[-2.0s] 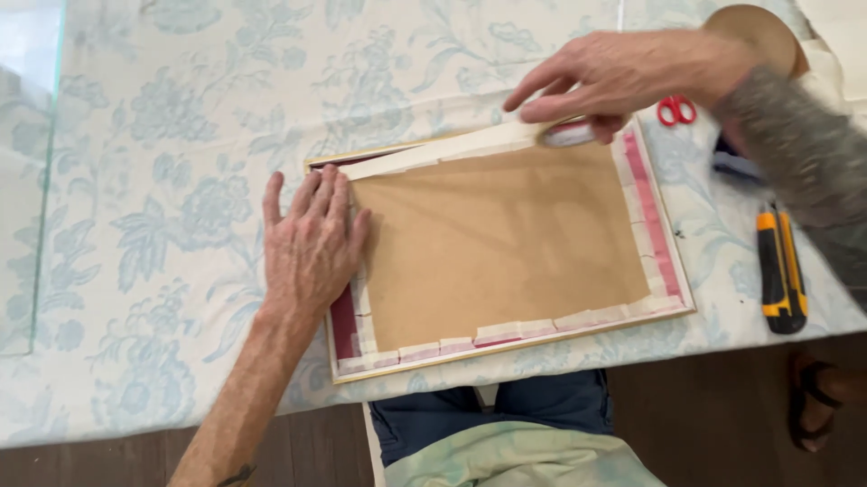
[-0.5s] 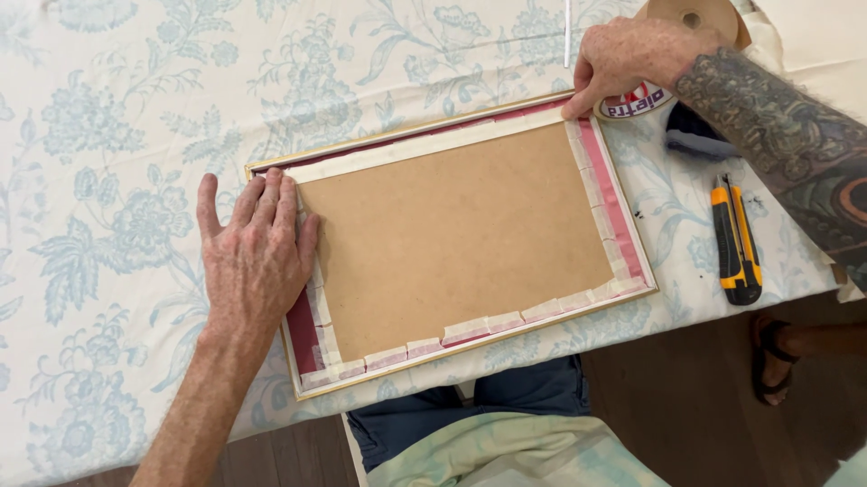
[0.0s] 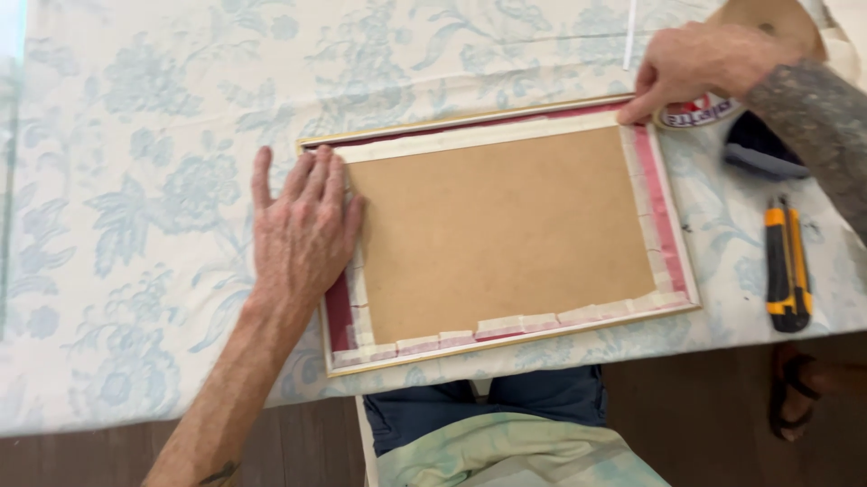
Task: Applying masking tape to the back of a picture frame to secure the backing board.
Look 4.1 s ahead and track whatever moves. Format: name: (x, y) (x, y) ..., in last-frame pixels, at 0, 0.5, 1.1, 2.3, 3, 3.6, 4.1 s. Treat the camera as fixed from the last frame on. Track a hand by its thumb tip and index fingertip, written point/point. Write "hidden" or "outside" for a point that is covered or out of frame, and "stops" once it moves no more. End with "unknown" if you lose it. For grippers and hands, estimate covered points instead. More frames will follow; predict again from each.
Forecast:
cream masking tape roll: (696, 108) (700, 106) (693, 111) hidden (762, 143) (755, 194) (736, 195)
left hand: (359, 192)/(336, 153) (379, 194)/(335, 150) (551, 198)/(472, 134) (640, 172)/(613, 102) (643, 177)/(618, 105) (651, 180)/(614, 107) (579, 189)/(546, 122)
right hand: (615, 123)/(645, 110) (615, 120)/(652, 114) (612, 123)/(655, 115) (626, 111)/(625, 103) (702, 125)/(727, 128) (696, 202)/(706, 200) (687, 187)/(712, 168)

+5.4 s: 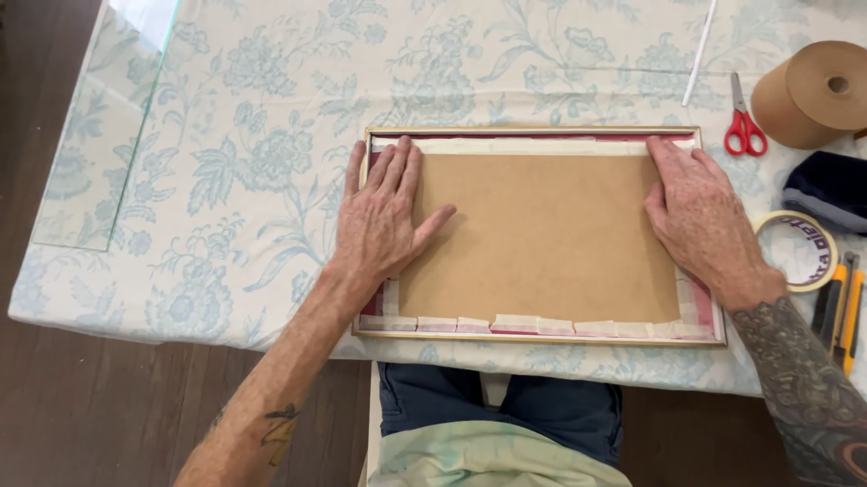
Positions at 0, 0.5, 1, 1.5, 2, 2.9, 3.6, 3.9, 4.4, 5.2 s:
gold picture frame with brown backing board: (538, 235) (538, 235) (530, 245) (452, 215) (460, 243) (480, 235) stops
cream masking tape roll: (793, 252) (793, 252) (793, 252) (793, 252) (793, 252) (641, 212) (640, 115) (627, 120) (626, 88) (621, 95)
left hand: (457, 208)/(421, 144) (429, 179)/(388, 146) (412, 135)/(413, 131) (305, 243)/(311, 213) (366, 318)/(358, 271) (608, 180)/(608, 167) (421, 70)/(426, 80) (417, 69)/(420, 71) (412, 80)/(412, 75) (410, 93)/(410, 85)
right hand: (661, 189)/(651, 137) (659, 189)/(653, 136) (719, 310)/(730, 278) (611, 126)/(598, 120) (705, 228)/(743, 192) (662, 188)/(630, 142) (602, 101)/(605, 112) (579, 99)/(598, 107) (566, 82)/(574, 90) (548, 98)/(574, 97)

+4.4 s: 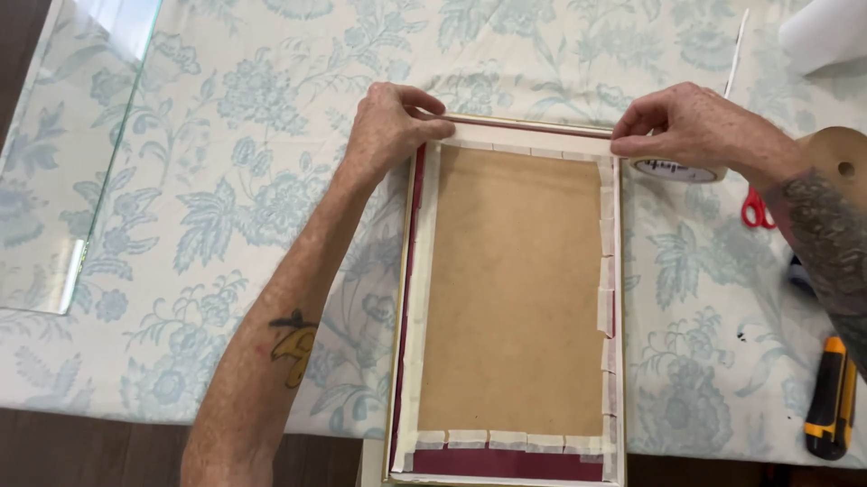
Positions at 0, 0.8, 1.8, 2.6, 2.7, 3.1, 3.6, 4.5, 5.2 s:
cream masking tape roll: (676, 164) (663, 165) (660, 162) (657, 162) (657, 164) (656, 165) (678, 175) (678, 165) (674, 159)
left hand: (448, 130)/(447, 123) (439, 138)/(439, 130) (437, 138)/(436, 131) (429, 140)/(436, 133) (430, 139)/(436, 133) (428, 133)/(433, 123) (491, 208)/(451, 136) (502, 205)/(456, 134) (498, 203)/(452, 129)
right hand: (612, 148)/(616, 154) (585, 157)/(610, 158) (583, 157)/(608, 156) (582, 158)/(607, 157) (582, 158)/(607, 156) (584, 158)/(608, 158) (605, 159)/(613, 158) (602, 161)/(630, 161) (598, 160)/(627, 155)

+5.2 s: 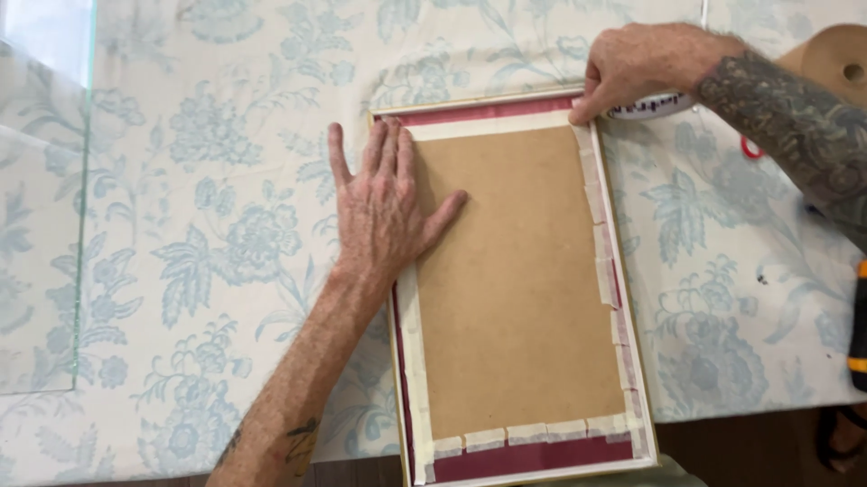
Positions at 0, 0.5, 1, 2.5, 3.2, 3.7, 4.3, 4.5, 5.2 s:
cream masking tape roll: (650, 103) (639, 104) (632, 108) (679, 120) (710, 160) (716, 158) (704, 176) stops
left hand: (467, 192)/(401, 125) (491, 193)/(405, 126) (594, 175)/(518, 111) (596, 174)/(566, 111) (580, 172)/(568, 117) (586, 169)/(558, 117) (492, 182)/(464, 131) (460, 183)/(412, 137) (394, 186)/(399, 143)
right hand: (569, 122)/(600, 108) (569, 123)/(590, 111) (569, 125)/(583, 111) (572, 110)/(590, 115) (634, 168)/(637, 159) (631, 171)/(645, 129) (550, 174)/(532, 113) (552, 171)/(532, 113) (566, 179)/(552, 126)

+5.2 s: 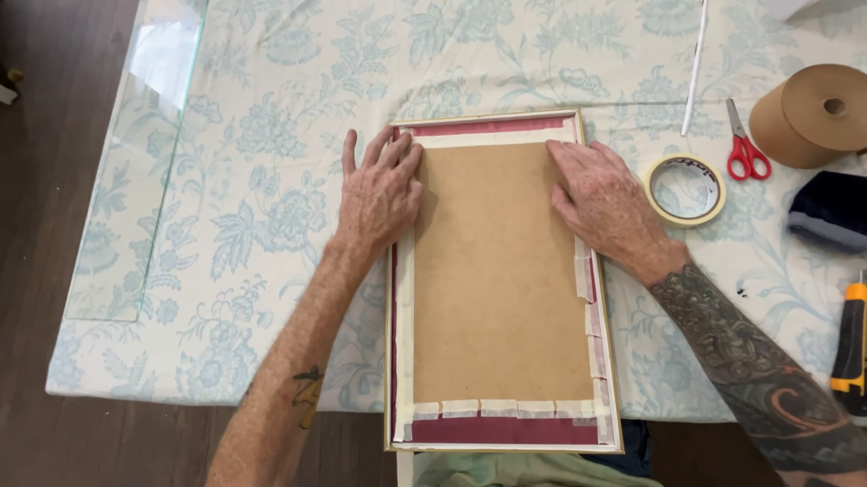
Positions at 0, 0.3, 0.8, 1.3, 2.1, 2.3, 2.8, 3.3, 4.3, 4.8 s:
gold picture frame with brown backing board: (500, 275) (500, 275) (502, 286) (421, 255) (519, 287) stops
cream masking tape roll: (684, 189) (684, 189) (684, 189) (684, 189) (568, 202) (520, 219) (476, 205) (628, 192) (602, 188) (599, 188)
left hand: (412, 183)/(421, 149) (408, 173)/(421, 151) (450, 121)/(442, 131) (274, 242)/(272, 237) (426, 288)/(420, 248) (479, 252)/(471, 206) (412, 192)/(411, 192) (371, 206)/(373, 212) (373, 210)/(360, 190) (377, 210)/(361, 186)
right hand: (560, 187)/(549, 141) (561, 183)/(549, 140) (644, 307)/(644, 284) (644, 229)/(649, 191) (581, 219)/(548, 181) (513, 238)/(480, 200) (477, 182)/(432, 158) (579, 197)/(591, 196) (530, 197)/(567, 195) (529, 197)/(566, 199)

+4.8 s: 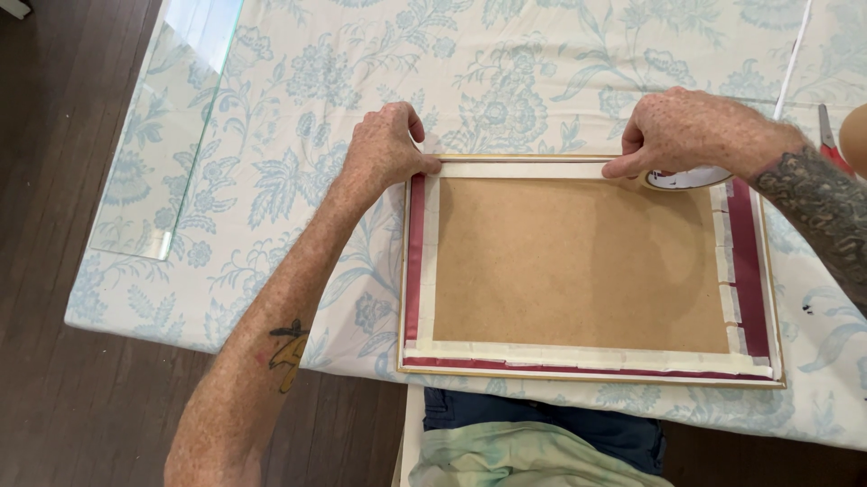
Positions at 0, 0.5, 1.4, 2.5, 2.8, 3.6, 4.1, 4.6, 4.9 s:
cream masking tape roll: (685, 173) (686, 174) (710, 165) (838, 187) (798, 186) (805, 186) stops
left hand: (432, 169)/(417, 142) (427, 168)/(418, 148) (454, 214)/(447, 171) (453, 214)/(448, 174) (453, 213)/(447, 173) (456, 219)/(447, 174) (456, 216)/(448, 174) (460, 214)/(448, 171) (454, 211)/(450, 167)
right hand: (606, 174)/(645, 181) (607, 173)/(649, 180) (654, 169)/(618, 159) (744, 178)/(776, 180) (728, 178)/(762, 178) (734, 178)/(778, 192) (735, 178)/(771, 191) (725, 179)/(759, 187) (720, 176)/(754, 182)

